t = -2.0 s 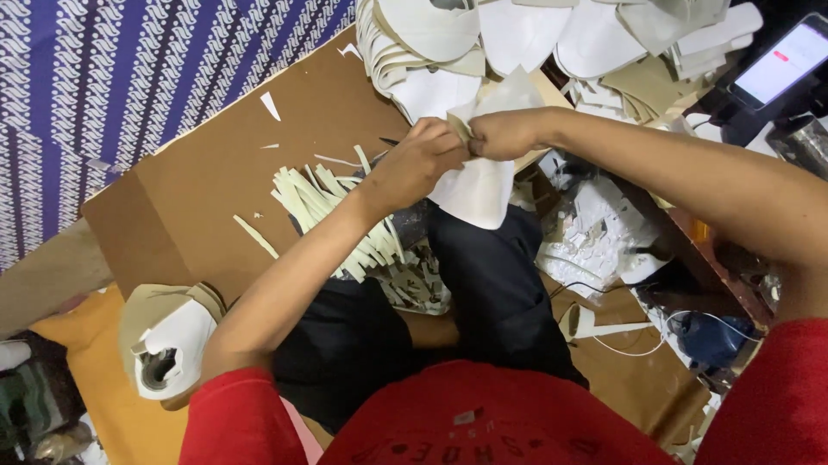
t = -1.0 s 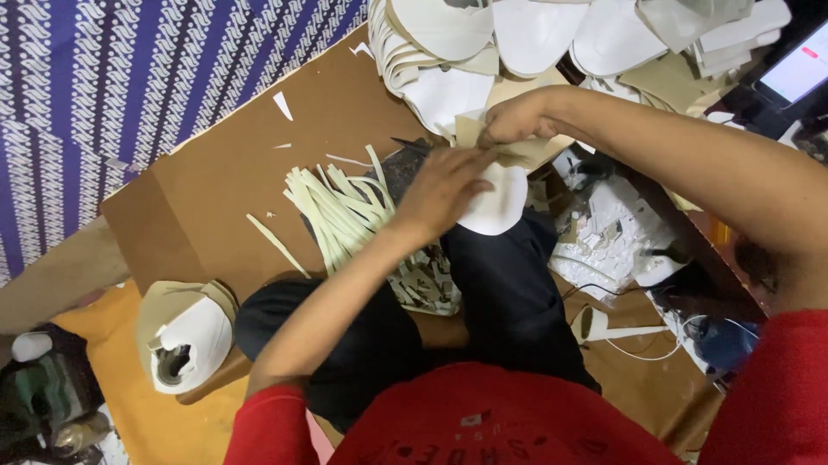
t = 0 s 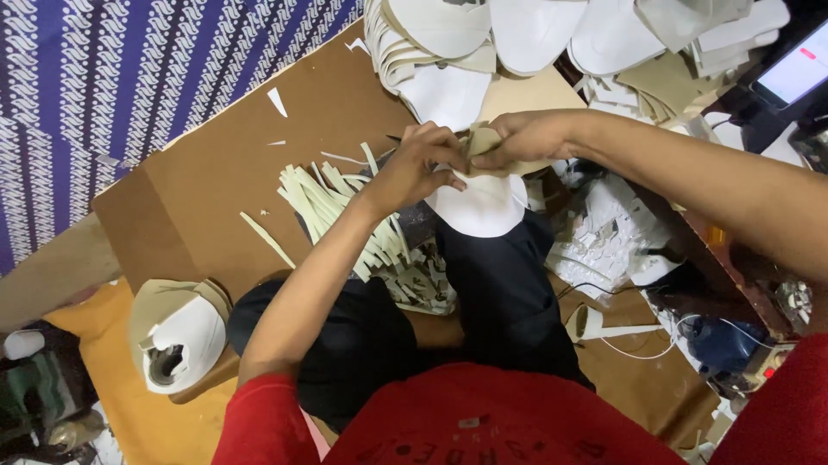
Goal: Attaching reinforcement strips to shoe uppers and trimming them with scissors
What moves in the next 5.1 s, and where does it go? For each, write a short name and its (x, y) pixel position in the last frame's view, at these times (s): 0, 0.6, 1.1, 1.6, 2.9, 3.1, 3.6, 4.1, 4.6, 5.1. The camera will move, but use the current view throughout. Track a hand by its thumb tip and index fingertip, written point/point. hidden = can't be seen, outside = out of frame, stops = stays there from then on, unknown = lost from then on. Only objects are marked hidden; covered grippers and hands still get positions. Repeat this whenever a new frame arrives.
white shoe upper with beige lining: (481, 187) (496, 191) (495, 178) (498, 192) (484, 194) (485, 197) (488, 198) (503, 198) (395, 83) (400, 97)
left hand: (468, 189)/(468, 178) (490, 183)/(489, 174) (444, 172)/(449, 165) (467, 187)/(461, 179) (438, 186)/(440, 181) (453, 191)/(450, 165) (454, 203)/(426, 198) (469, 191)/(457, 193) (337, 90)/(348, 97) (333, 111)/(354, 111)
right hand: (464, 168)/(476, 171) (460, 160)/(472, 161) (501, 76)/(484, 145) (470, 155)/(483, 158) (452, 167)/(471, 171) (448, 164)/(471, 166) (449, 175)/(458, 178) (460, 178)/(470, 173) (476, 50)/(480, 44) (381, 182)/(389, 146)

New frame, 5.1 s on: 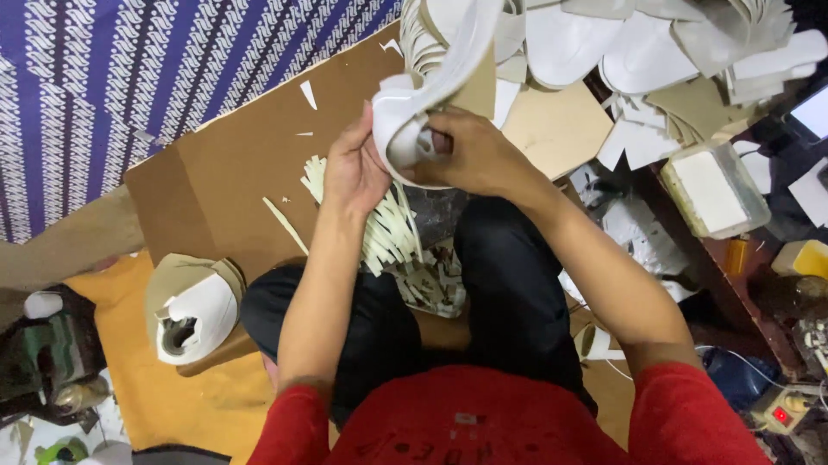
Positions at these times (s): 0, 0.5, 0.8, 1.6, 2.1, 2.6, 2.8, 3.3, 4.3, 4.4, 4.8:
white shoe upper with beige lining: (433, 93) (427, 91) (461, 125) (511, 157) (516, 174) (517, 161) (532, 168) (501, 171) (438, 113) (441, 120) (445, 118)
left hand: (367, 102)/(386, 104) (349, 121)/(349, 112) (386, 157)/(388, 155) (406, 179)/(412, 178) (406, 188)/(400, 178) (418, 196)/(409, 186) (418, 199)/(409, 197) (407, 175)/(403, 172) (418, 145)/(408, 151) (416, 149)/(404, 153) (412, 140)/(402, 154)
right hand: (407, 173)/(417, 140) (427, 135)/(417, 135) (432, 136)/(416, 129) (508, 204)/(485, 195) (534, 224)/(499, 215) (552, 223)/(507, 216) (554, 222)/(506, 216) (517, 127)/(436, 135) (395, 148)/(435, 135) (393, 143)/(441, 128) (409, 147)/(425, 133)

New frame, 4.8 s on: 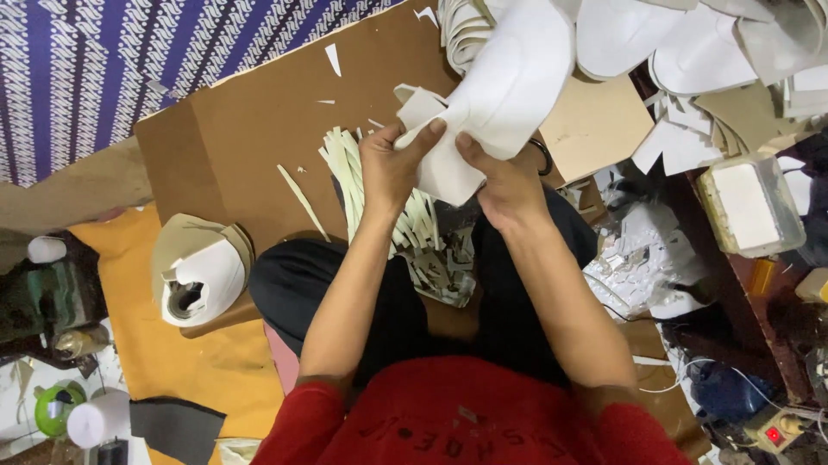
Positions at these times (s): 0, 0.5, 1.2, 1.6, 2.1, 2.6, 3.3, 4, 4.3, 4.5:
white shoe upper with beige lining: (489, 101) (483, 95) (480, 93) (475, 103) (477, 120) (451, 112) (458, 123) (463, 141) (466, 143) (461, 152)
left hand: (449, 120)/(435, 135) (435, 127)/(420, 138) (441, 136)/(432, 150) (453, 136)/(440, 148) (458, 142)/(445, 152) (408, 116)/(415, 120) (374, 88)/(395, 116) (455, 173)/(432, 175) (449, 165)/(420, 171) (440, 160)/(411, 169)
right hand: (448, 130)/(464, 115) (478, 105)/(485, 99) (482, 94)/(480, 95) (478, 95)/(484, 91) (486, 90)/(483, 97) (465, 123)/(451, 130) (463, 160)/(438, 155) (487, 99)/(474, 108) (477, 106)/(475, 105) (474, 105)/(472, 107)

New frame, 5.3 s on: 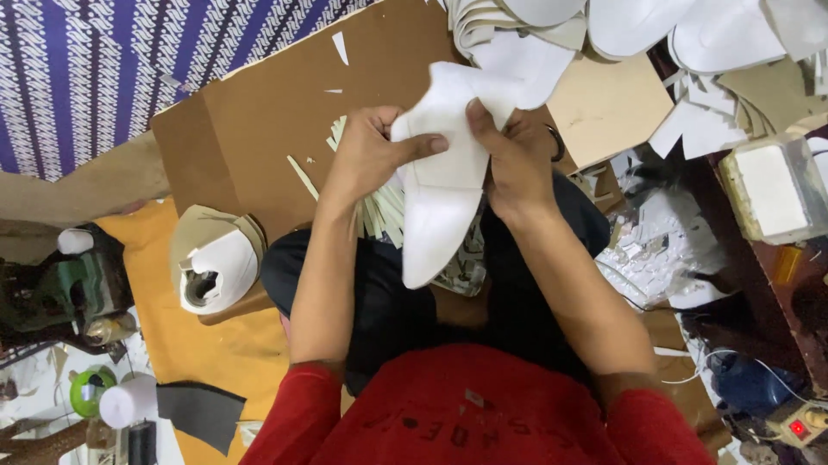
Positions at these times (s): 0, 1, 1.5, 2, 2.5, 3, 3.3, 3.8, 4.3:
white shoe upper with beige lining: (449, 161) (451, 154) (450, 132) (455, 144) (464, 131) (414, 153) (409, 140) (393, 137) (384, 144)
large black scissors: (555, 142) (555, 142) (555, 142) (555, 142) (555, 142) (555, 142) (555, 142) (494, 137) (460, 170)
left hand: (453, 145)/(418, 147) (454, 141)/(426, 111) (450, 139)/(425, 105) (458, 174)/(435, 112) (375, 109)/(363, 106) (369, 154)/(394, 122) (377, 124)/(390, 102) (357, 124)/(377, 101) (366, 134)/(365, 119)
right hand: (466, 95)/(468, 95) (464, 120)/(476, 110) (459, 127)/(466, 114) (445, 149)/(465, 137) (473, 126)/(472, 112) (463, 136)/(454, 138) (473, 113)/(492, 112) (526, 166)/(534, 144) (467, 222)/(477, 192)

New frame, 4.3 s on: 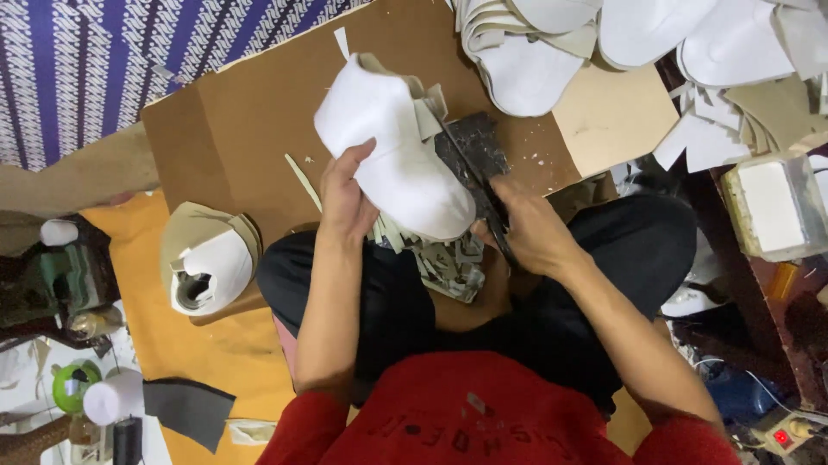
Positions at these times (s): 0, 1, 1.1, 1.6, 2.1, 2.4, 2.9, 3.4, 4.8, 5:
white shoe upper with beige lining: (391, 149) (394, 143) (394, 143) (390, 140) (433, 154) (403, 110) (331, 100) (378, 116) (403, 136) (407, 135)
large black scissors: (481, 191) (467, 186) (465, 189) (483, 185) (533, 102) (549, 111) (483, 217) (479, 212) (489, 205) (493, 211)
left hand: (373, 139)/(371, 122) (390, 146)/(385, 129) (389, 144)/(385, 128) (375, 144)/(365, 116) (421, 197)/(426, 189) (402, 151)/(398, 123) (372, 151)/(330, 103) (411, 173)/(388, 122) (418, 182)/(405, 128) (422, 181)/(411, 131)
right hand: (474, 231)/(485, 200) (462, 219)/(474, 195) (454, 219)/(468, 188) (475, 216)/(481, 211) (465, 128)/(505, 120) (448, 137)/(497, 131) (481, 260)/(493, 233) (465, 253)/(488, 213) (484, 249)/(500, 216) (484, 251)/(498, 222)

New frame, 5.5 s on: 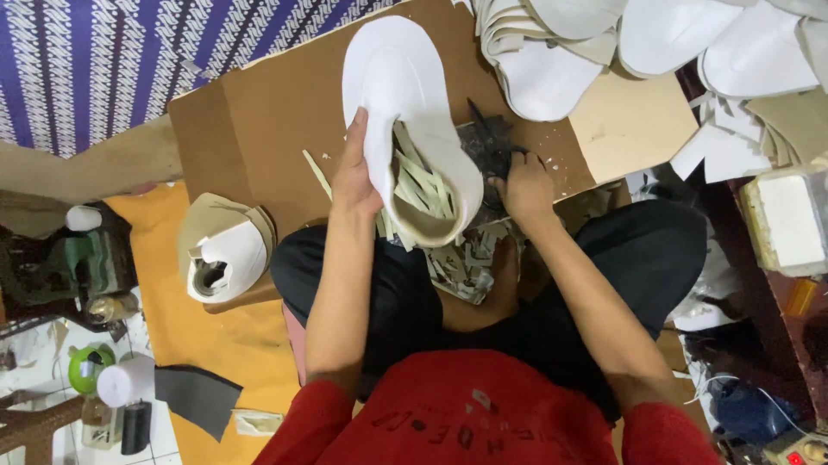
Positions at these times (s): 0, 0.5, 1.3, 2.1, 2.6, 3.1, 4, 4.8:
white shoe upper with beige lining: (408, 129) (451, 186) (507, 126) (492, 159) (482, 178) (495, 188) (473, 180) (438, 226)
left hand: (365, 111)/(389, 109) (427, 191)/(434, 162) (448, 176)/(447, 190) (479, 199)/(457, 218) (468, 169)/(434, 200) (480, 179)/(458, 188) (443, 156)/(446, 159) (477, 209)/(472, 174)
right hand: (495, 179)/(517, 160) (460, 207)/(448, 167) (481, 139)/(505, 111) (525, 113)/(497, 131) (503, 139)/(504, 170) (522, 126)/(530, 166) (481, 188)/(488, 199) (480, 205)/(492, 193)

